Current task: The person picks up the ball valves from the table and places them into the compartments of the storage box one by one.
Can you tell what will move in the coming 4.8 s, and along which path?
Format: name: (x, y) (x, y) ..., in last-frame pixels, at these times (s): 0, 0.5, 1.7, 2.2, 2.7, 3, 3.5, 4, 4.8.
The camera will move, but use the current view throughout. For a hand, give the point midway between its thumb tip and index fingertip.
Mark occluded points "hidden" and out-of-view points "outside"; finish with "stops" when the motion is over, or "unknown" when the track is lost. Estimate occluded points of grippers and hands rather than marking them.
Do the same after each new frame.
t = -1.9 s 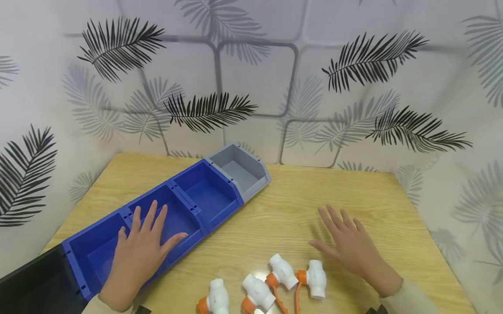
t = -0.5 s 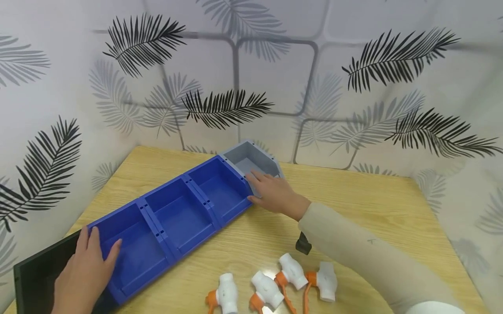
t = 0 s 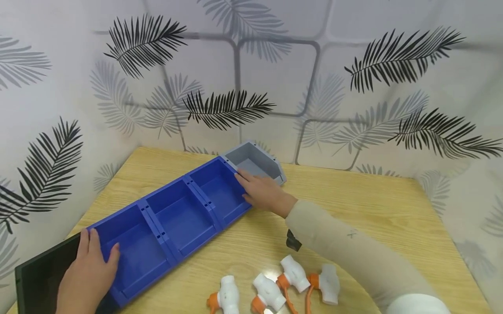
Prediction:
five-compartment storage box (black, blue, grey): (180, 217) (181, 217) (210, 212) (228, 206) (239, 204) (248, 203) (268, 204) (274, 201) (275, 189)
left hand: (118, 233) (118, 232) (151, 205) (171, 192) (186, 186) (195, 182) (218, 177) (224, 174) (227, 164)
right hand: (242, 183) (245, 183) (275, 192) (291, 195) (303, 199) (312, 202) (332, 209) (336, 205) (335, 191)

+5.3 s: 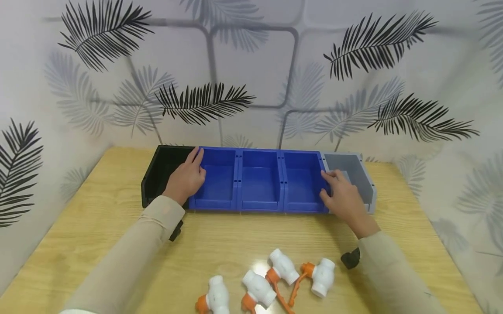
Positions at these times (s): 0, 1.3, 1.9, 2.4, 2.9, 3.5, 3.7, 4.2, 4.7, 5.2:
white ball valve with orange handle: (320, 277) (320, 277) (320, 277) (320, 277) (319, 272) (319, 268) (320, 265) (320, 263) (320, 260) (320, 255)
left hand: (208, 159) (201, 149) (202, 154) stops
right hand: (316, 179) (323, 203) (304, 270) (299, 283) (291, 286) (302, 288) (308, 286) (312, 277) (316, 276) (319, 270)

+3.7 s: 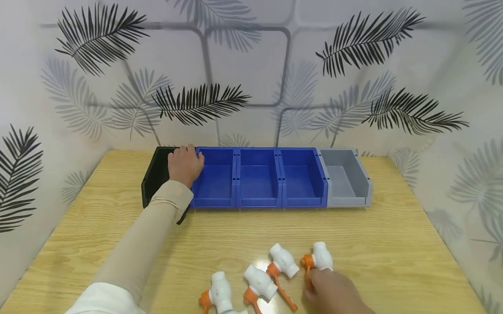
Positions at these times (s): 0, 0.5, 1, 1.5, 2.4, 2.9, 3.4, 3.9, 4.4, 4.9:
white ball valve with orange handle: (319, 259) (320, 257) (320, 254) (319, 249) (322, 246) (329, 233) (344, 205) (347, 184) (340, 172) (335, 170)
right hand: (308, 279) (312, 270) (316, 270) (318, 264) (320, 260) (326, 246) (338, 219) (338, 196) (332, 182) (328, 180)

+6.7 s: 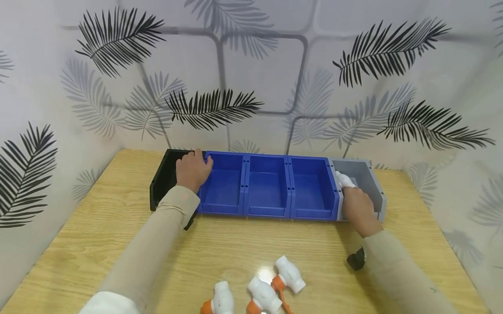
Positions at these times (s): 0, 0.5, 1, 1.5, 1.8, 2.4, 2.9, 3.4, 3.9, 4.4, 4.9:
right hand: (340, 192) (340, 192) (341, 192) (341, 193) (340, 192) (333, 215) (300, 283) (289, 301) (286, 300) (291, 292) (294, 292)

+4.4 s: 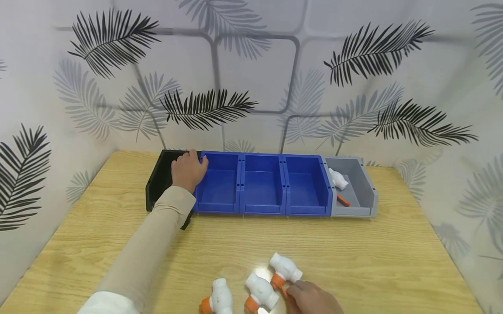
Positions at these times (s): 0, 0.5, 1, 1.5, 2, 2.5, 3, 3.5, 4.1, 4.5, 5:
white ball valve with orange handle: (284, 270) (285, 269) (284, 268) (287, 265) (285, 261) (285, 260) (285, 260) (285, 260) (289, 258) (299, 249) (315, 229)
right hand: (287, 287) (290, 287) (288, 283) (292, 284) (291, 279) (291, 278) (291, 276) (290, 276) (293, 274) (300, 268) (313, 249)

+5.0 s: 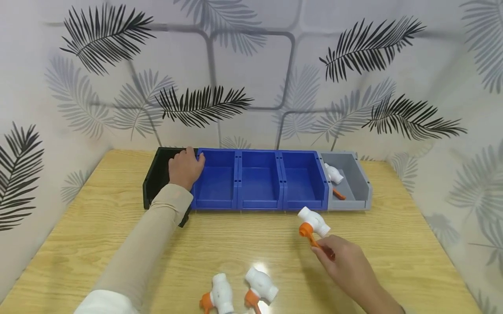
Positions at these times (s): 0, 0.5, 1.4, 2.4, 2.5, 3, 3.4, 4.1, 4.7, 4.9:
white ball valve with orange handle: (312, 223) (318, 206) (308, 182) (297, 174) stops
right hand: (311, 243) (316, 226) (304, 199) (293, 187) stops

